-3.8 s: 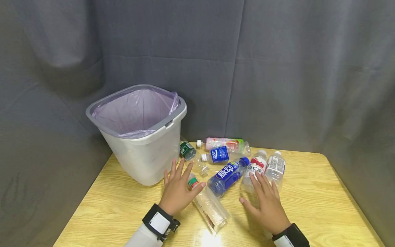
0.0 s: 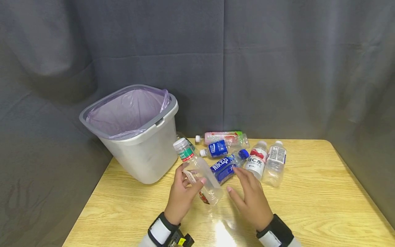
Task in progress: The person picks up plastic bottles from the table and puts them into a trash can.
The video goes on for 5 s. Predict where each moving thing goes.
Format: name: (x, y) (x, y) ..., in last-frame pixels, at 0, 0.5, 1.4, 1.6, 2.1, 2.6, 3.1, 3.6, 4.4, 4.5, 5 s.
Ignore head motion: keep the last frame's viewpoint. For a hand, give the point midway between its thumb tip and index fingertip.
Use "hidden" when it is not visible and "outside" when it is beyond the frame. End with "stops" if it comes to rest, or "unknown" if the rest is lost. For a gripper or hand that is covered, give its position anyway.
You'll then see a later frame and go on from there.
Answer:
clear square bottle with green and red neck label: (201, 174) (160, 135) (108, 101) (112, 116) hidden hidden hidden hidden hidden hidden hidden
clear bottle with white and blue printed label: (275, 163) (275, 157) (275, 161) (275, 160) (274, 154) (246, 161) (223, 174) (215, 179) (196, 157) (187, 149) (132, 107)
left hand: (198, 167) (162, 136) (109, 97) (108, 96) (130, 112) (184, 146) (210, 164) (212, 169) (190, 147) (182, 140) (124, 104)
right hand: (230, 174) (263, 156) (271, 157) (273, 156) (270, 151) (245, 160) (223, 176) (218, 183) (235, 164) (240, 160) (257, 150)

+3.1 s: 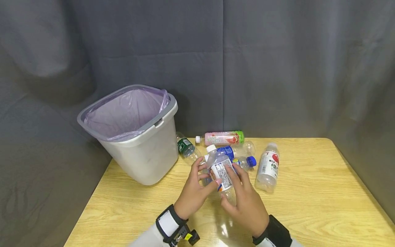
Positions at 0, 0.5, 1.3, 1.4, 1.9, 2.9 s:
clear bottle with white and blue printed label: (223, 175) (215, 180) (196, 159) (187, 151) (129, 107) (112, 109)
vitamin water bottle with white cherry label: (268, 167) (268, 167) (268, 167) (268, 167) (263, 161) (263, 161)
left hand: (211, 165) (212, 170) (190, 148) (181, 141) (121, 104) (98, 86)
right hand: (224, 177) (218, 184) (236, 165) (241, 161) (258, 150) (261, 157)

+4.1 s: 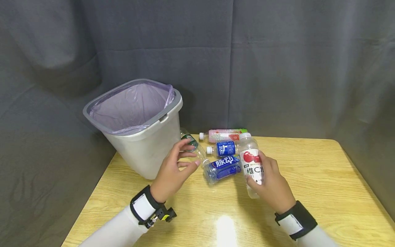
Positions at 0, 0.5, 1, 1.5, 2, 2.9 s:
vitamin water bottle with white cherry label: (251, 166) (235, 178) (222, 189) (216, 186) (197, 166) (118, 92)
left hand: (196, 149) (217, 170) (218, 175) (212, 172) (193, 153) (118, 84)
right hand: (251, 162) (235, 173) (224, 185) (219, 184) (225, 172) (224, 166)

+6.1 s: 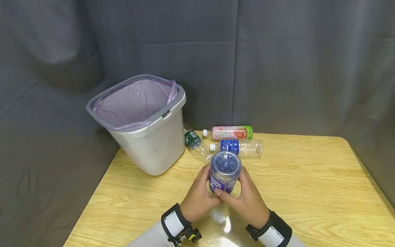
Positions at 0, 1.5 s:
blue Mizone bottle with blue cap: (224, 175) (106, 78)
left hand: (221, 174) (118, 85)
right hand: (222, 172) (237, 151)

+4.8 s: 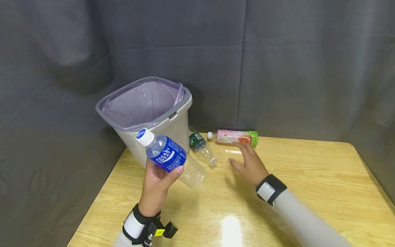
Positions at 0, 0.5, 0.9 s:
Pocari Sweat bottle with blue label and white cap: (173, 160) (120, 117) (114, 84)
left hand: (175, 154) (127, 115) (120, 84)
right hand: (231, 150) (234, 141) (235, 139)

